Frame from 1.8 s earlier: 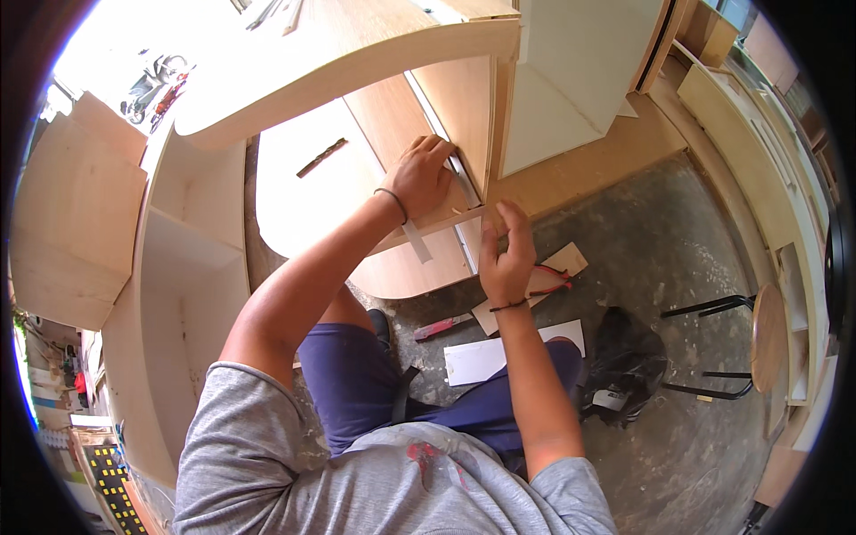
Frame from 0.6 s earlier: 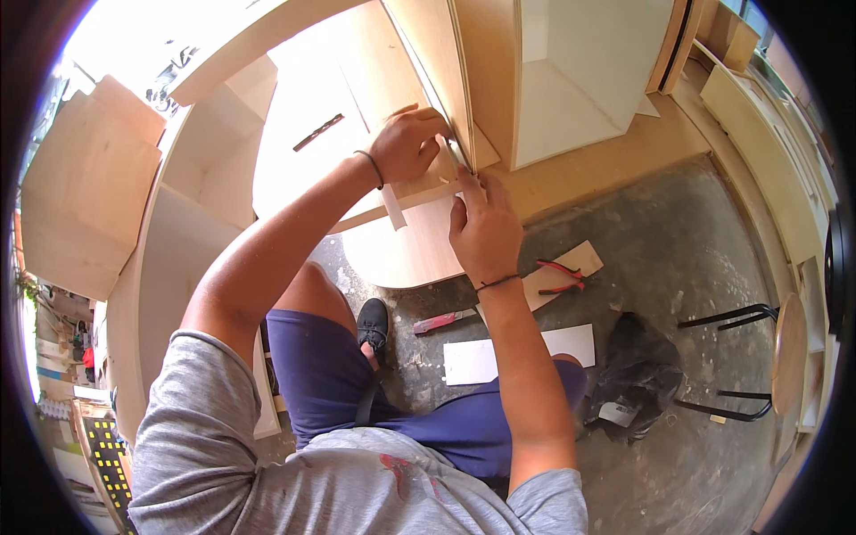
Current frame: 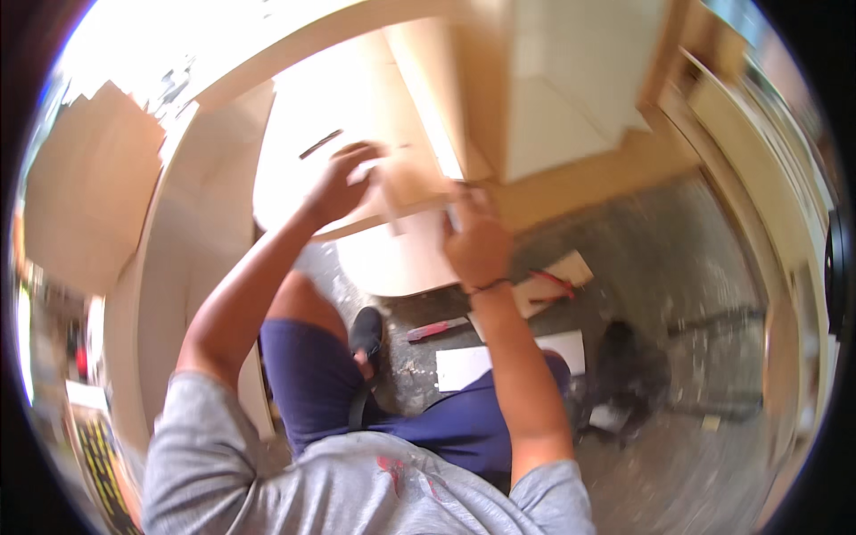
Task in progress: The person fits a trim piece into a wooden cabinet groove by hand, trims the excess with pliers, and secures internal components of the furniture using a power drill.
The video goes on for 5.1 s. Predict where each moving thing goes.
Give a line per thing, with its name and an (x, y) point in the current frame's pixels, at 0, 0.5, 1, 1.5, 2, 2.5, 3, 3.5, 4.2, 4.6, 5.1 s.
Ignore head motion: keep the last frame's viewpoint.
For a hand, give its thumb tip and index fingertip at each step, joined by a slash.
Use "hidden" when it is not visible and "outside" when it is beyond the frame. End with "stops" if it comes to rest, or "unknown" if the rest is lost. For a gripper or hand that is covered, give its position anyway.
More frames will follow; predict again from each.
black cordless drill: hidden hidden hidden hidden hidden (403, 519) outside (251, 465) (159, 152) (251, 84) (362, 35)
left hand: (370, 173)/(381, 157) (350, 179)/(357, 159) (348, 187)/(356, 170) (373, 202)/(375, 175) (370, 214)/(376, 187) (256, 339)/(271, 310) (231, 380)/(243, 352) (179, 418)/(209, 395) (153, 143)/(177, 150) (217, 106)/(230, 112) (242, 167)/(246, 178)
right hand: (448, 215)/(453, 186) (560, 381)/(572, 371) (567, 420)/(568, 417) (547, 375)/(548, 367) (485, 494)/(497, 487) outside outside (258, 499)/(272, 447) (155, 168)/(177, 136) (238, 90)/(253, 79) (345, 42)/(353, 38)

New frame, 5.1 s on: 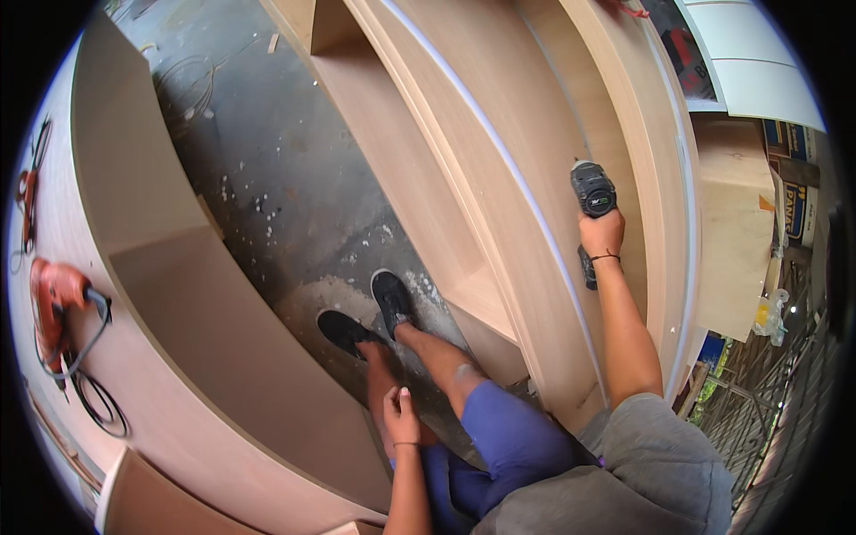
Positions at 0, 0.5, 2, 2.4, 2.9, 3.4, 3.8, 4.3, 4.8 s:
black cordless drill: (593, 195) (602, 163) (628, 154) (632, 153) (630, 153) (631, 151) (631, 149) (628, 156) (620, 146)
left hand: (405, 389)/(397, 385) (423, 380)/(407, 378) (428, 390)/(407, 382) (429, 390)/(407, 383) (426, 394)/(404, 386) (425, 393)/(402, 385) (423, 393)/(400, 385) (422, 388)/(399, 381) (415, 386)/(394, 378)
right hand: (582, 210)/(591, 206) (589, 171)/(602, 172) (612, 160)/(621, 164) (616, 167)/(617, 170) (615, 168)/(618, 169) (617, 168)/(620, 169) (617, 169)/(619, 169) (612, 171)/(615, 168) (608, 163)/(611, 165)

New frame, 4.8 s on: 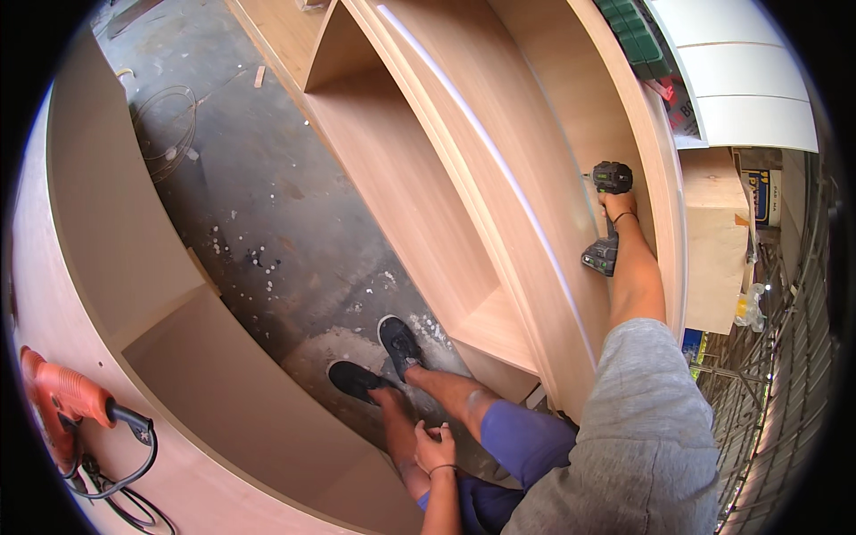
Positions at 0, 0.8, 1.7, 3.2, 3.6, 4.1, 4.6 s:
black cordless drill: (611, 182) (568, 179) (516, 139) (530, 21) (539, 24) stops
left hand: (445, 425)/(421, 421) (415, 417)/(399, 415) (392, 127)/(402, 130) (346, 351)/(339, 349) stops
right hand: (603, 199)/(605, 201) (563, 194)/(572, 183) (511, 150)/(518, 115) (520, 34)/(525, 39) stops

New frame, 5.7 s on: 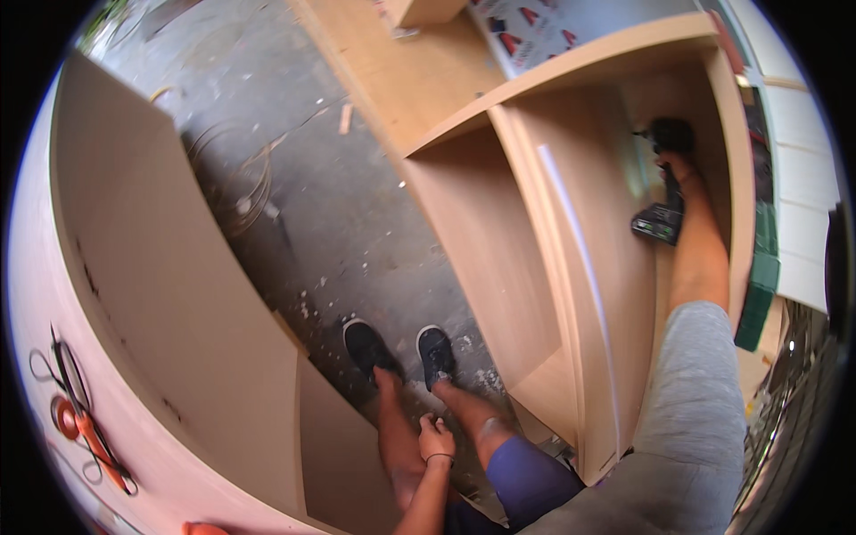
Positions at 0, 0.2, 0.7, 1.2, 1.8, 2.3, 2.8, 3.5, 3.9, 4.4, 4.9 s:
black cordless drill: (670, 140) (673, 138) (663, 132) (660, 131) (660, 134) (635, 128) (591, 141) hidden hidden hidden hidden
left hand: (438, 420)/(429, 414) (443, 418)/(434, 413) (444, 417)/(435, 411) (439, 416)/(434, 413) (441, 414)/(436, 410) (442, 411)/(437, 408) (438, 415)/(433, 411) (551, 353)/(543, 356) (577, 290)/(562, 264) (516, 422)/(503, 388) (590, 486)/(589, 470)
right hand: (656, 158)/(655, 154) (661, 156)/(660, 152) (651, 149)/(654, 150) (648, 152)/(650, 153) (647, 151)/(650, 156) (631, 149)/(640, 146) (590, 170)/(613, 138) (557, 465)/(572, 443) (538, 503)/(537, 492) (488, 533)/(481, 532) (535, 526)/(529, 526)

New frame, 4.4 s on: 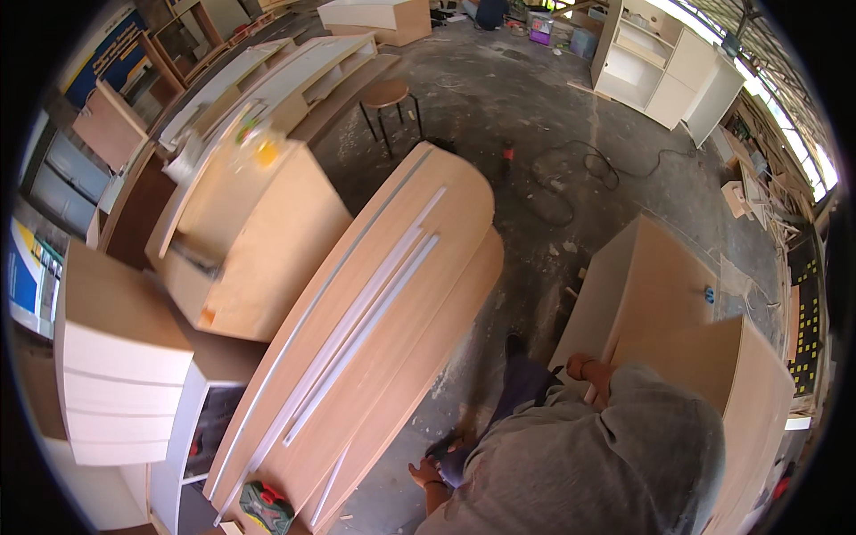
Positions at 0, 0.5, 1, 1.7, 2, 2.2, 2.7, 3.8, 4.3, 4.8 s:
long aluminium trim strip: hidden hidden hidden (435, 209) (436, 210) (437, 211) (437, 209) (430, 216) (421, 219) (420, 218)
left hand: (421, 456)/(408, 460) (473, 336)/(458, 337) (511, 279)/(498, 285) (587, 244)/(580, 256) (586, 249)/(580, 260) (585, 253)/(579, 264) (560, 240)/(557, 249) (414, 234)/(419, 238) (414, 232)/(418, 235) (399, 238)/(400, 239)
right hand: (569, 372)/(572, 373) (569, 295)/(571, 303) (543, 205)/(544, 210) (441, 218)/(436, 214) (444, 220)/(439, 214) (439, 219)/(439, 215) (437, 215)/(440, 215) (439, 208)/(436, 205) (437, 209)/(435, 208) (434, 201)/(432, 199)

